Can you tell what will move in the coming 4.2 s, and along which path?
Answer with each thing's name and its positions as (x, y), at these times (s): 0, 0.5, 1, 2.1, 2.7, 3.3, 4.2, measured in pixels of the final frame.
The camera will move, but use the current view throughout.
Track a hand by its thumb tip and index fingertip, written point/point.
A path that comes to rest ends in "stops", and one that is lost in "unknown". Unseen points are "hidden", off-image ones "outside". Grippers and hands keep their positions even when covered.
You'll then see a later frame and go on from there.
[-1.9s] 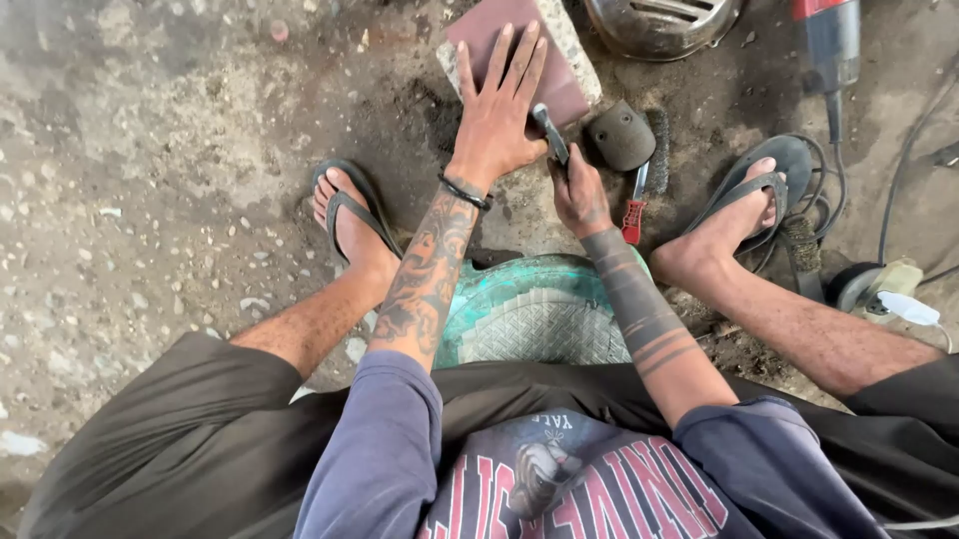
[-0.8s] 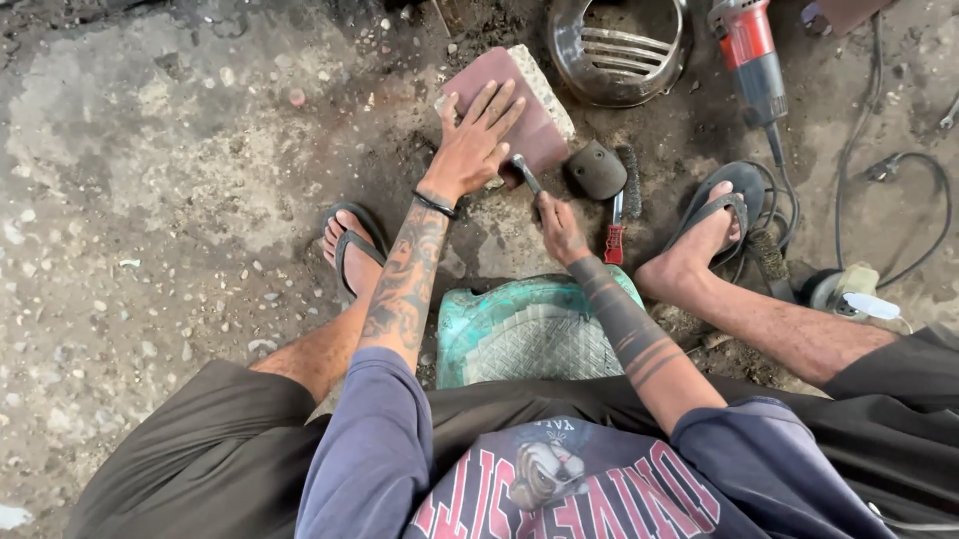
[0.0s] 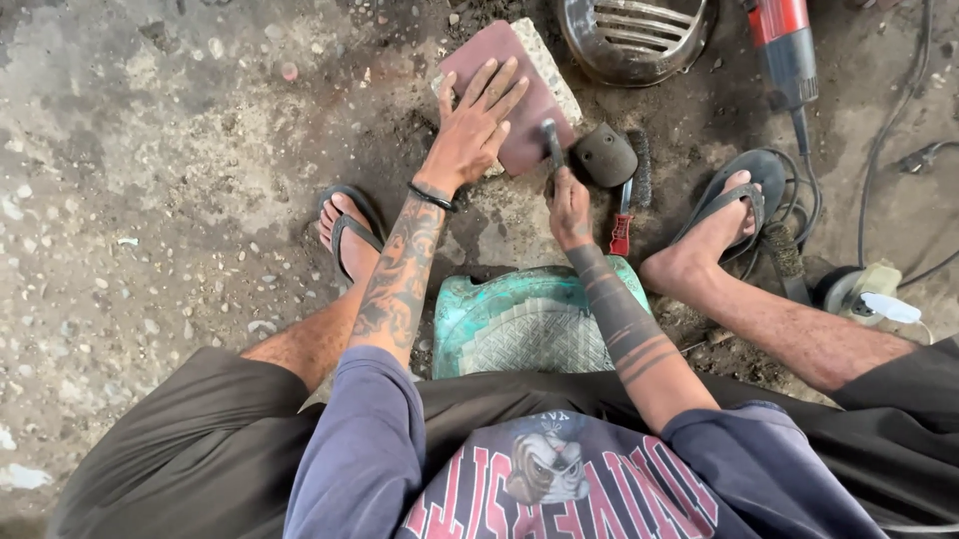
black metal brake lever: (557, 156) (548, 163) (538, 169) (545, 165) (532, 181) (553, 162) (608, 129)
right hand: (564, 168)/(560, 198) (556, 173)/(548, 205) (546, 182)/(537, 206) (551, 175)/(550, 205) (542, 187)/(540, 214) (559, 172)/(546, 198) (627, 133)/(595, 199)

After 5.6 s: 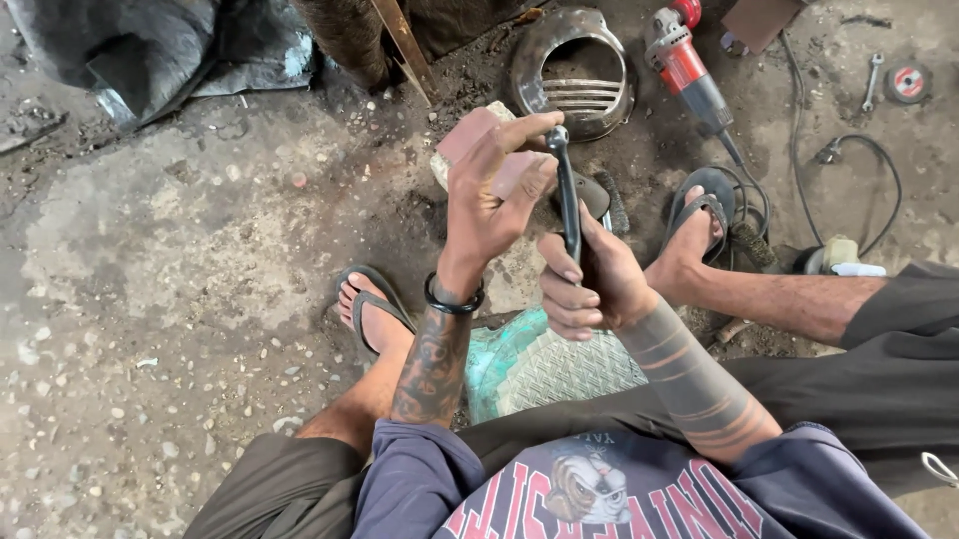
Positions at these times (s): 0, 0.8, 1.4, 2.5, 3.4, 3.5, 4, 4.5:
black metal brake lever: (569, 207) (571, 241) (540, 203) (524, 188) (526, 198) (510, 175) (508, 172) (516, 177)
left hand: (559, 160)/(554, 117) (551, 188)/(546, 155) (498, 140)/(494, 122) (480, 170)/(464, 135) stops
right hand: (588, 202)/(579, 277) (592, 235)/(588, 334) (545, 236)/(523, 180) (555, 236)/(519, 181) (560, 246)/(530, 197) (545, 223)/(513, 169) (539, 208)/(515, 166) (528, 200)/(512, 155)

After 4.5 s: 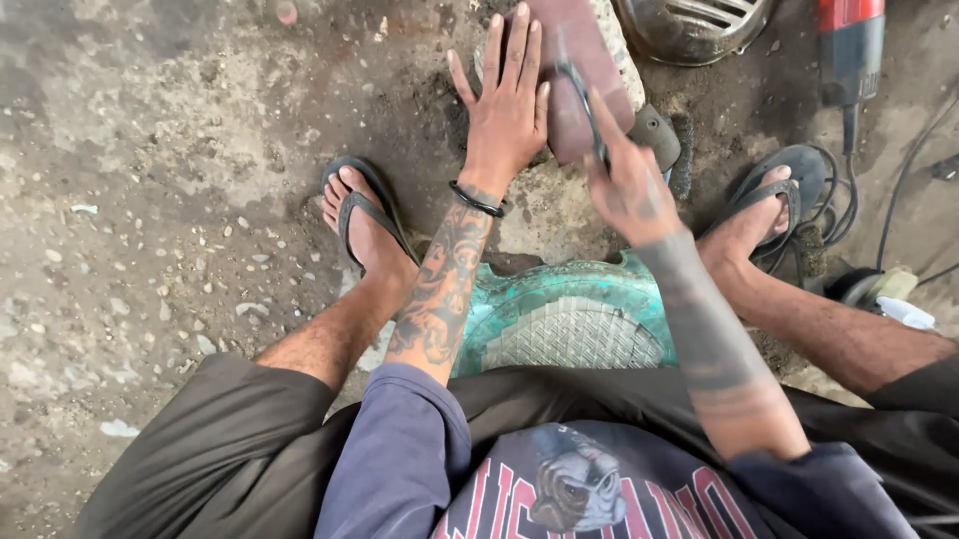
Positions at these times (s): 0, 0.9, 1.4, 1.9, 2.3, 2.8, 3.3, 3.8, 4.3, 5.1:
black metal brake lever: (590, 120) (589, 123) (598, 124) (593, 115) (596, 138) (596, 138) (622, 124) (669, 231) (663, 217) (608, 119)
right hand: (595, 157)/(596, 86) (617, 204)/(595, 122) (622, 212)/(608, 121) (609, 196)/(603, 104) (609, 225)/(602, 135) (611, 223)/(610, 136) (653, 181)/(613, 97) (700, 278)/(645, 196) (699, 258)/(649, 185) (643, 149)/(643, 125)

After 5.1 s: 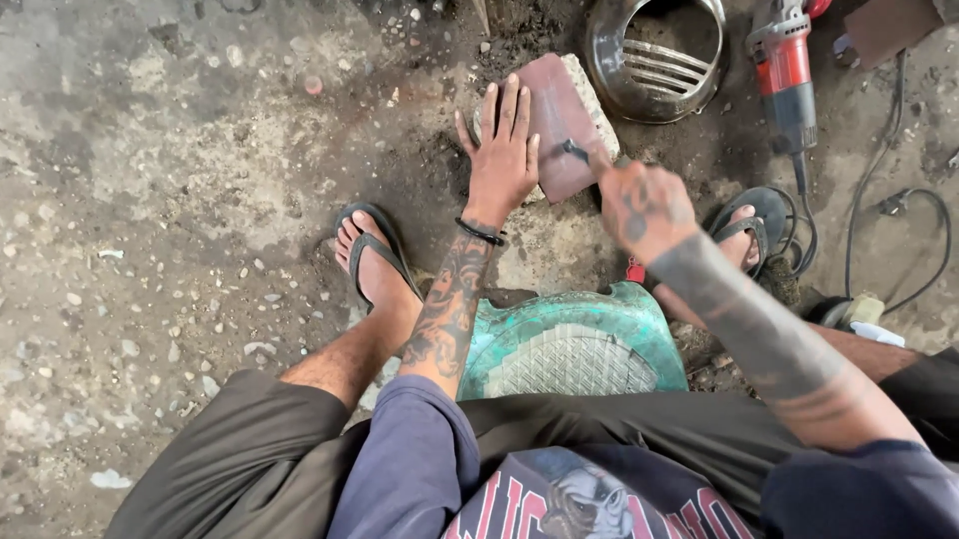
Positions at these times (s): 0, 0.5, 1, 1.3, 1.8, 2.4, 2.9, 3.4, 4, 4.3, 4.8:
black metal brake lever: (587, 159) (596, 161) (561, 143) (585, 176) (578, 188) (574, 188) (569, 173) (569, 169) (579, 206) (589, 198) (595, 206)
right hand: (618, 182)/(617, 163) (627, 179)/(593, 154) (586, 212)/(571, 146) (596, 229)/(594, 169) (615, 236)/(593, 188) (589, 208)/(590, 212) (587, 194)/(591, 215) (586, 191)/(598, 214) (597, 218)/(599, 234) (603, 211)/(603, 226) (612, 214)/(608, 220)

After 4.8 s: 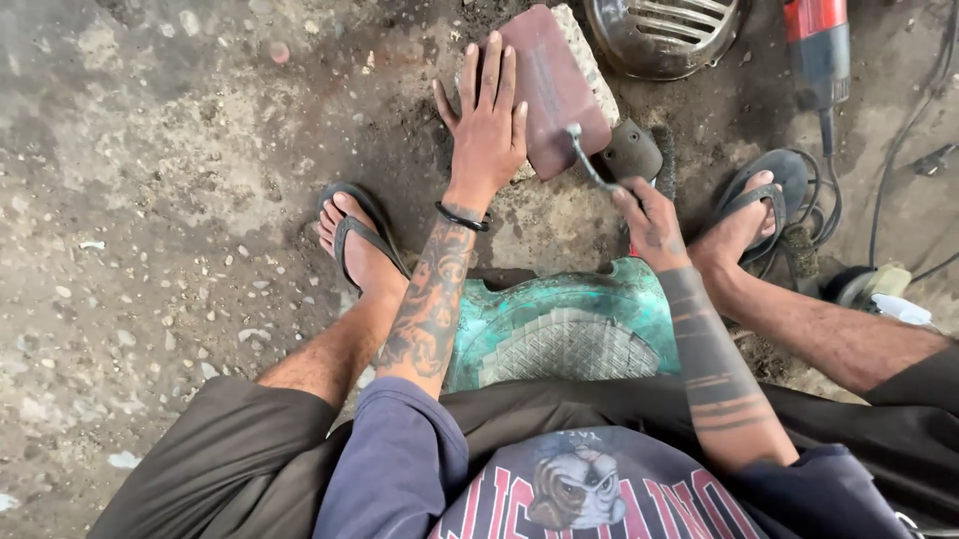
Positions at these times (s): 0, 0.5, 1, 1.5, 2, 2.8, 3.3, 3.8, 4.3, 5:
black metal brake lever: (595, 177) (581, 149) (579, 150) (604, 185) (599, 176) (625, 137) (679, 205) (689, 278) (802, 334) (816, 535)
left hand: (520, 102)/(510, 47) (521, 101)/(511, 45) (521, 99)/(513, 44) (521, 100)/(511, 45) (521, 100)/(512, 44) (522, 98)/(512, 43) (525, 96)/(515, 44) (526, 100)/(513, 45) (602, 98)/(602, 4) outside
right hand: (614, 186)/(610, 192) (611, 167)/(607, 173) (610, 167)/(607, 173) (628, 188)/(624, 192) (620, 185)/(620, 183) (635, 156)/(610, 183) (682, 248)/(645, 301) (693, 332)/(654, 384) (781, 389)/(718, 428) (747, 476)/(685, 482)

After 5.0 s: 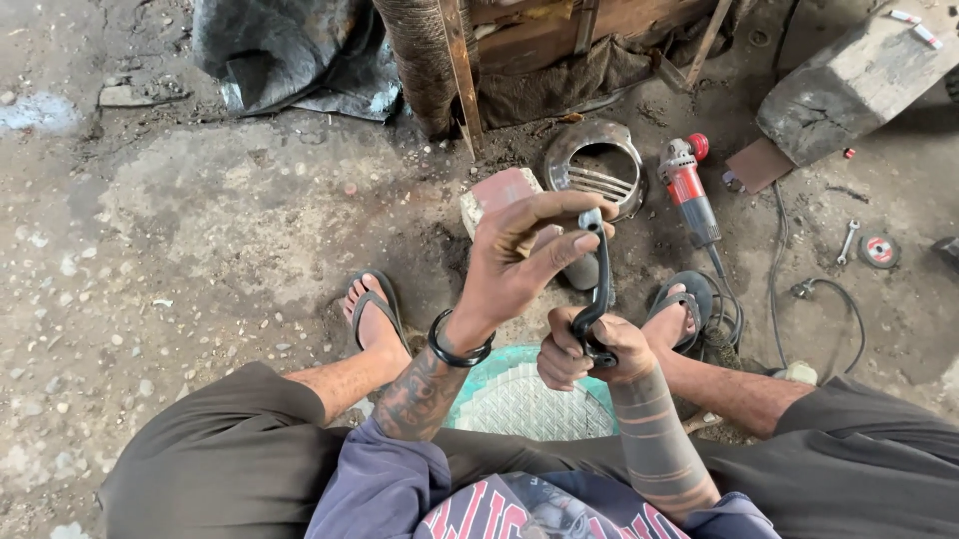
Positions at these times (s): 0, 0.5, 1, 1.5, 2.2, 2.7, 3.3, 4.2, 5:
black metal brake lever: (604, 287) (613, 281) (611, 274) (553, 237) (523, 205) (521, 200) (535, 232) (523, 199) (532, 244)
left hand: (605, 243)/(607, 201) (605, 267)/(605, 231) (591, 256)/(595, 217) (522, 176)/(531, 161) (504, 220)/(493, 189) stops
right hand: (599, 321)/(576, 354) (610, 311)/(586, 298) (617, 308)/(601, 297) (572, 263)/(558, 235) (533, 233)/(527, 213) (532, 232)/(526, 209) (541, 263)/(539, 229) (533, 227)/(527, 206) (541, 262)/(532, 242)

